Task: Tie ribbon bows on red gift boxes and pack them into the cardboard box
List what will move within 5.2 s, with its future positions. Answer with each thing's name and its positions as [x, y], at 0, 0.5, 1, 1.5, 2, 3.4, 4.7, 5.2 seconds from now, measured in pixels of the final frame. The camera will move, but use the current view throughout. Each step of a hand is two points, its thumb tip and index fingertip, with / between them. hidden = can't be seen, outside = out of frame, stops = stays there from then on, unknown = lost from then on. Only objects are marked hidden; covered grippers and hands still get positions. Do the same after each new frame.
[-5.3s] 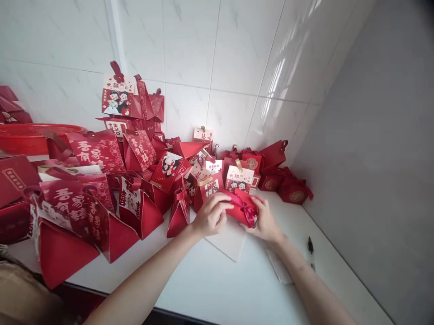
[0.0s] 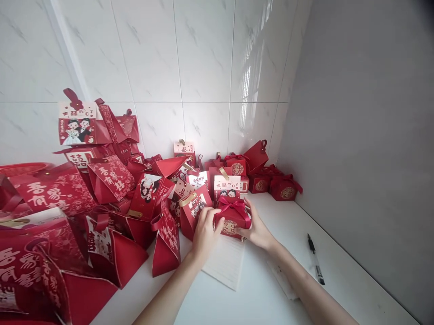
red gift box with ribbon bow: [233, 218] [234, 218] [233, 222] [232, 222] [233, 224] [232, 226] [232, 222] [232, 222]
left hand: [218, 218]/[220, 212] [217, 228]/[218, 227] [221, 220]/[216, 215] [222, 225]/[212, 202] [223, 223]/[217, 204] [218, 220]/[215, 228] [225, 230]/[219, 225] [224, 232]/[218, 226]
right hand: [235, 228]/[243, 198] [243, 233]/[243, 205] [238, 237]/[239, 205] [241, 221]/[237, 218] [244, 217]/[248, 226] [245, 217]/[251, 228] [240, 226]/[247, 221] [241, 229]/[245, 204]

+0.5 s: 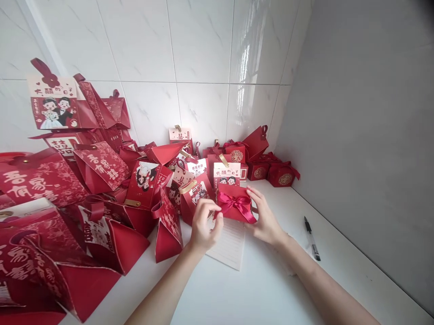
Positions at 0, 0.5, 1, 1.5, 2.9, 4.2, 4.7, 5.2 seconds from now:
left hand: [220, 213]/[221, 213] [223, 206]/[217, 202] [224, 210]/[212, 189] [225, 209]/[218, 191] [219, 206]/[217, 214] [227, 216]/[221, 211] [227, 217]/[221, 212] [224, 215]/[216, 189]
right hand: [245, 218]/[245, 190] [240, 222]/[241, 191] [244, 206]/[239, 203] [247, 202]/[250, 210] [247, 202]/[253, 213] [242, 211]/[249, 206] [243, 214]/[247, 190] [242, 216]/[242, 187]

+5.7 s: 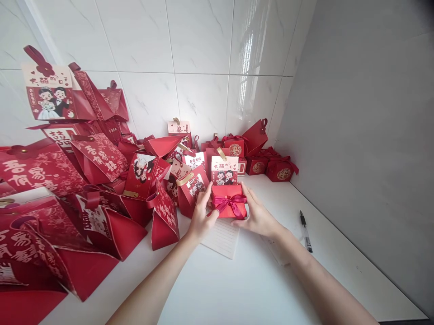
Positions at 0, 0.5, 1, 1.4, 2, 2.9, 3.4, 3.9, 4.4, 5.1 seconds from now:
left hand: [217, 209]/[211, 182] [217, 209]/[214, 182] [220, 212]/[213, 181] [222, 214]/[213, 181] [226, 216]/[213, 180] [224, 216]/[212, 181] [220, 217]/[212, 180] [221, 215]/[214, 183] [220, 215]/[215, 182] [215, 213]/[214, 179]
right hand: [231, 222]/[240, 180] [235, 217]/[241, 180] [233, 216]/[241, 180] [232, 217]/[241, 181] [232, 216]/[240, 181] [232, 216]/[241, 181] [232, 216]/[241, 181] [231, 215]/[241, 182] [232, 215]/[240, 182] [236, 215]/[243, 182]

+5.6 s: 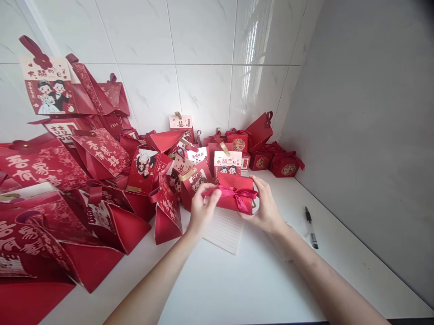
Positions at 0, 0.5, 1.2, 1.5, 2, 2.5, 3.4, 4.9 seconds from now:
red gift box with ribbon bow: [236, 194] [239, 189] [237, 196] [236, 197] [236, 197] [231, 201] stops
left hand: [218, 188]/[216, 190] [219, 193]/[219, 196] [232, 212]/[232, 221] [235, 217]/[236, 225] [219, 192]/[218, 183] [226, 196]/[228, 192] [229, 199]/[230, 202] [229, 199]/[230, 200]
right hand: [239, 209]/[252, 175] [241, 204]/[256, 173] [237, 207]/[254, 174] [239, 204]/[233, 201] [235, 210]/[228, 212] [230, 225]/[222, 230] [225, 227]/[219, 229] [243, 235]/[251, 245]

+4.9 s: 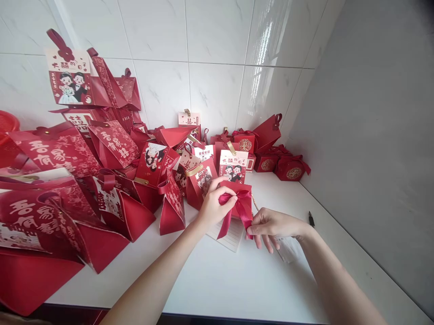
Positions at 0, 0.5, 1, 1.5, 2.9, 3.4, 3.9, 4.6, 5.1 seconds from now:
left hand: [233, 197]/[235, 198] [234, 196]/[235, 198] [234, 197]/[225, 194] [228, 191]/[226, 194] [229, 194]/[227, 198] [229, 191]/[227, 196] [239, 201]/[225, 180] [239, 201]/[229, 183] [239, 201]/[230, 183]
right hand: [246, 233]/[252, 243] [253, 244]/[251, 254] [252, 196]/[260, 203] [243, 194]/[255, 203] [237, 198]/[249, 179] [236, 214]/[251, 175] [238, 216]/[249, 177] [258, 186]/[246, 185] [253, 188]/[245, 185]

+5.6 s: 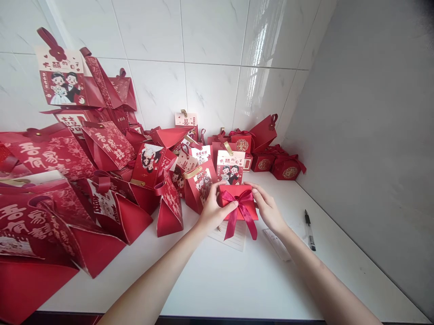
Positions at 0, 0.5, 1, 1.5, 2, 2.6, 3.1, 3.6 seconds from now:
left hand: [236, 201]/[227, 183] [238, 201]/[227, 183] [236, 199]/[224, 177] [256, 226]/[251, 224] [249, 218]/[253, 218] [252, 218]/[255, 216] [250, 216]/[256, 215] [246, 212]/[255, 207]
right hand: [252, 187]/[242, 184] [260, 191]/[255, 197] [258, 204]/[257, 218] [249, 206]/[255, 220] [248, 205]/[252, 219] [251, 207]/[253, 221] [250, 205]/[253, 220] [248, 201]/[248, 209]

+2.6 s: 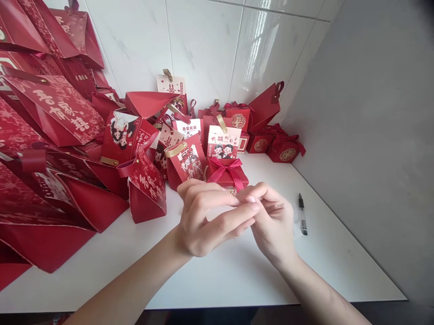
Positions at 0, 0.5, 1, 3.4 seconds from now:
left hand: [244, 208]/[249, 207] [242, 206]/[250, 205] [238, 201]/[249, 195] [280, 261]/[305, 246]
right hand: [244, 195]/[246, 212] [243, 193]/[246, 210] [241, 187]/[240, 196] outside

